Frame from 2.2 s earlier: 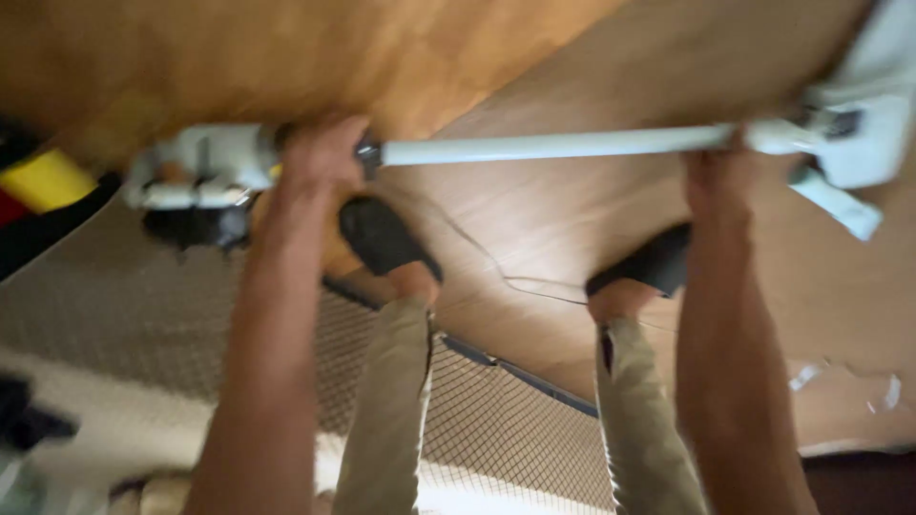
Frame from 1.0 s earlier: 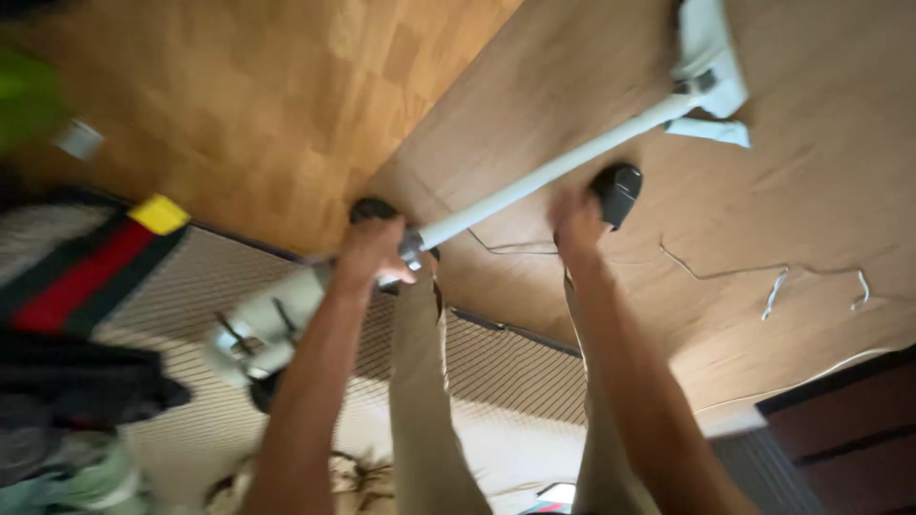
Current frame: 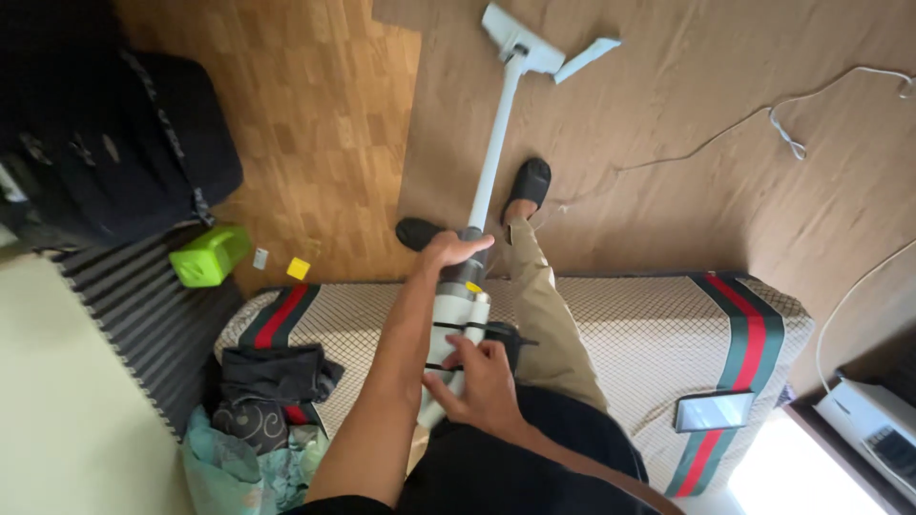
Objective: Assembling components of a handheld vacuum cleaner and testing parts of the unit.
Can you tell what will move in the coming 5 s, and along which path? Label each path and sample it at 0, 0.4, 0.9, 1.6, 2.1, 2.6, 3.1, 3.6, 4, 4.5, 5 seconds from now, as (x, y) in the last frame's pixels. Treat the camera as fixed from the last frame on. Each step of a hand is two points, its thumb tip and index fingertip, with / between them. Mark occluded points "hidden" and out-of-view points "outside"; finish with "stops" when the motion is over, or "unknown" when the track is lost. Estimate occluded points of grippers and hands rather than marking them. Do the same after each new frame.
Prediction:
white stick vacuum cleaner: (479, 212) (519, 229) (514, 307) (434, 387) (405, 363) (385, 339) (382, 337) (389, 339) (409, 365) (455, 399) (543, 412)
left hand: (490, 241)/(457, 246) (528, 248)/(511, 262) (520, 249)/(520, 262) (485, 318)/(500, 344) (477, 296)/(502, 315) (471, 283)/(498, 300) (462, 282)/(489, 299) (465, 280)/(485, 300) (467, 280)/(495, 301) (487, 319)/(509, 333) (528, 325)/(538, 344)
right hand: (431, 379)/(446, 339) (515, 422)/(539, 374) (536, 475)/(543, 446) (469, 485)/(483, 452) (445, 460)/(465, 434) (432, 440)/(451, 409) (426, 433)/(449, 407) (433, 434)/(453, 409) (452, 442)/(468, 413) (491, 469)/(509, 450) (567, 508)/(568, 488)

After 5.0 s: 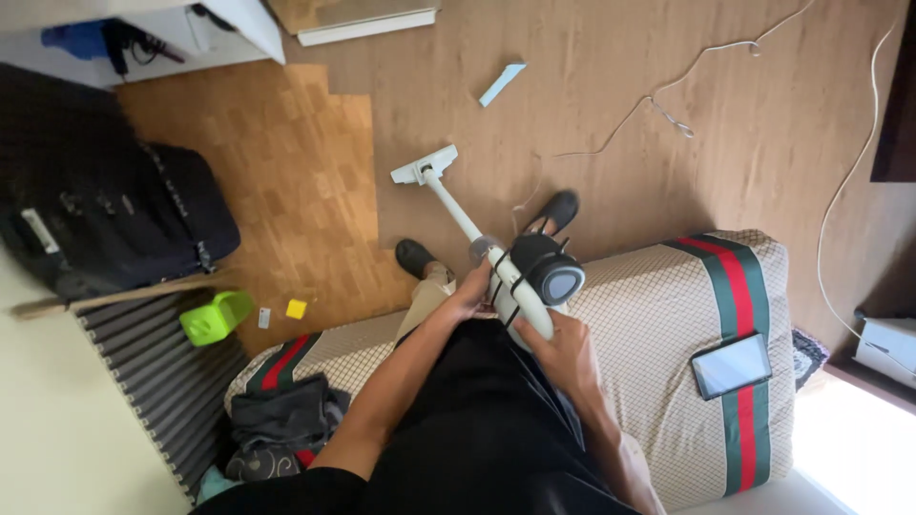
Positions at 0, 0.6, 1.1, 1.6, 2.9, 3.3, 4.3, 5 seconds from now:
white stick vacuum cleaner: (471, 230) (642, 156) (671, 109) (611, 94) (550, 114) stops
light blue brush nozzle attachment: (501, 83) (501, 83) (501, 83) (501, 83) (501, 83) (499, 85) outside (770, 1)
left hand: (488, 253)/(508, 278) (624, 213)/(626, 249) (631, 193)/(605, 184) (575, 173)/(556, 166) (505, 160)/(503, 154) (496, 96)/(491, 80) (613, 13)/outside (696, 7)/outside
right hand: (520, 322)/(526, 322) (717, 257)/(712, 257) (670, 226)/(668, 236) (553, 204)/(557, 212) (510, 138)/(517, 136) (506, 87)/(508, 90) (673, 24)/(692, 10) (797, 41)/(801, 41)

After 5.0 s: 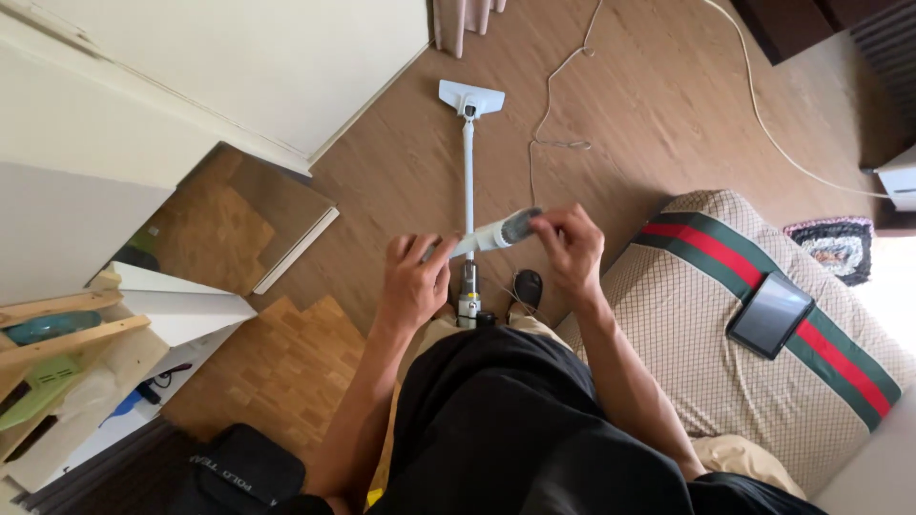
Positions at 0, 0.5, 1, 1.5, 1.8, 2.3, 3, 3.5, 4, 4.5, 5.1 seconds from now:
light blue brush nozzle attachment: (487, 237) (474, 236) (428, 227) (476, 203) (572, 146) (837, 34) outside outside outside outside outside
left hand: (446, 261)/(457, 236) (440, 266)/(449, 239) (406, 261)/(408, 233) (442, 235)/(452, 207) (517, 181)/(537, 152) (757, 59)/(771, 47) outside outside outside outside outside
right hand: (535, 222)/(538, 220) (496, 236)/(509, 216) (467, 219)/(473, 227) (516, 199)/(512, 210) (618, 160)/(609, 165) (835, 57)/(822, 71) outside outside outside outside outside

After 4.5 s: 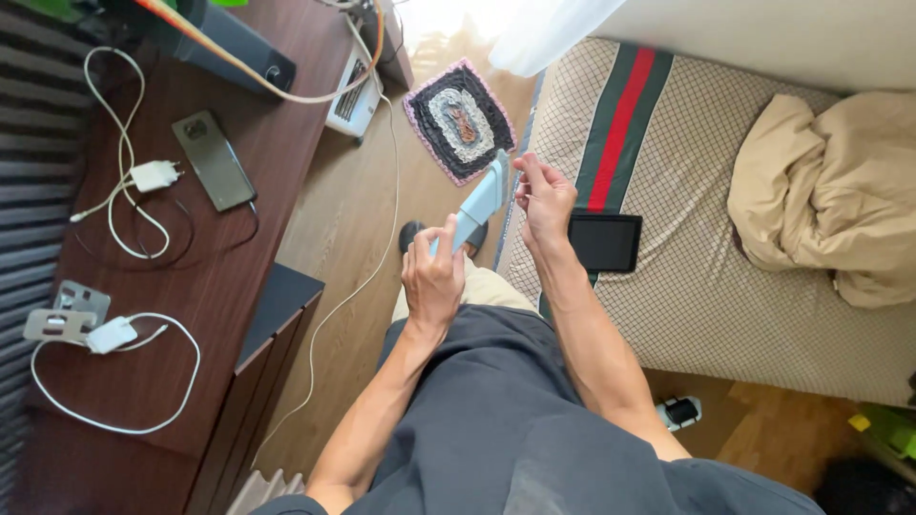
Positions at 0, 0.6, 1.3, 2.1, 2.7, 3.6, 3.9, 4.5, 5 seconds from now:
light blue brush nozzle attachment: (479, 205) (476, 164) (508, 259) outside outside outside outside outside outside
left hand: (460, 248)/(451, 216) (444, 207)/(441, 181) (474, 267)/(484, 250) outside outside outside outside outside outside
right hand: (530, 157)/(520, 165) (522, 142)/(517, 149) (564, 273)/(554, 272) outside outside outside outside outside outside

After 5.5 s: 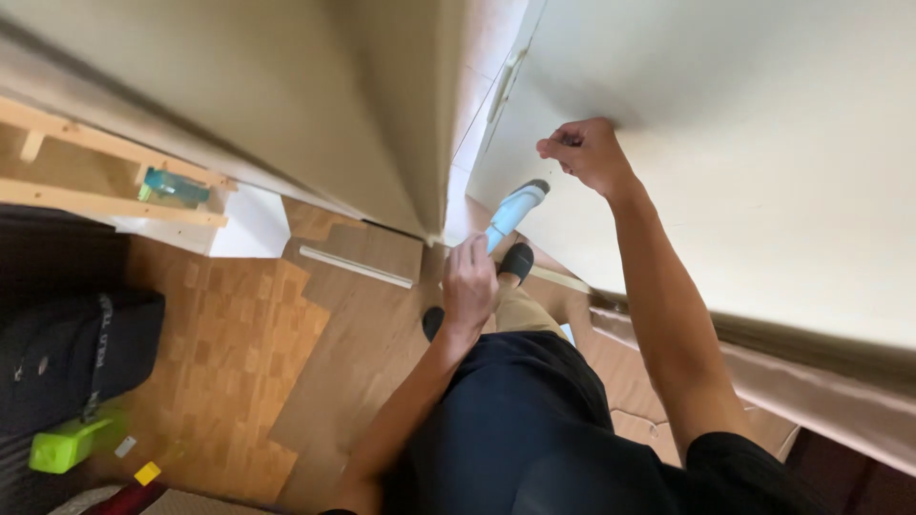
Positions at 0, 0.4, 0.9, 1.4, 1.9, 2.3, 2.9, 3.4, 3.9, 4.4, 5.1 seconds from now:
light blue brush nozzle attachment: (512, 213) (559, 125) (588, 66) outside outside outside outside outside outside outside outside
cream door: (730, 164) (770, 132) (806, 101) (850, 58) (850, 58) (850, 58) hidden hidden hidden hidden hidden
left hand: (484, 253)/(483, 234) (537, 165)/(534, 149) (568, 102)/(569, 82) outside outside outside outside outside outside outside outside
right hand: (541, 147)/(547, 156) (592, 81)/(591, 89) (609, 30)/(612, 43) outside outside outside outside outside outside outside outside

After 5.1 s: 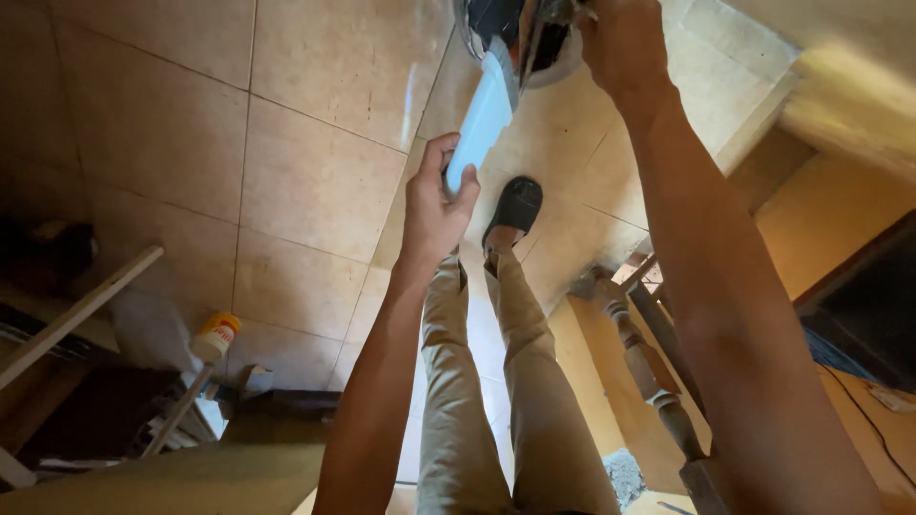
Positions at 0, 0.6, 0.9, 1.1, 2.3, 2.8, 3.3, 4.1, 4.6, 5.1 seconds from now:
light blue brush nozzle attachment: (484, 117) (518, 132) (527, 140) (524, 139) (550, 116) (546, 110) (551, 100) (526, 112) (551, 119) (556, 185)
left hand: (472, 170)/(460, 138) (503, 172)/(504, 143) (506, 184)/(507, 160) (507, 184)/(511, 160) (550, 174)/(542, 161) (553, 158)/(538, 126) (558, 155)/(546, 126) (535, 164)/(523, 137) (553, 175)/(544, 158) (553, 228)/(537, 208)
right hand: (585, 20)/(581, 1) (548, 76)/(550, 86) (611, 30)/(600, 42) (625, 46)/(597, 75) (597, 30)/(585, 49) (583, 68)/(576, 72) (658, 23)/outside (582, 76)/(568, 79) (607, 79)/(601, 90) (588, 36)/(589, 32)

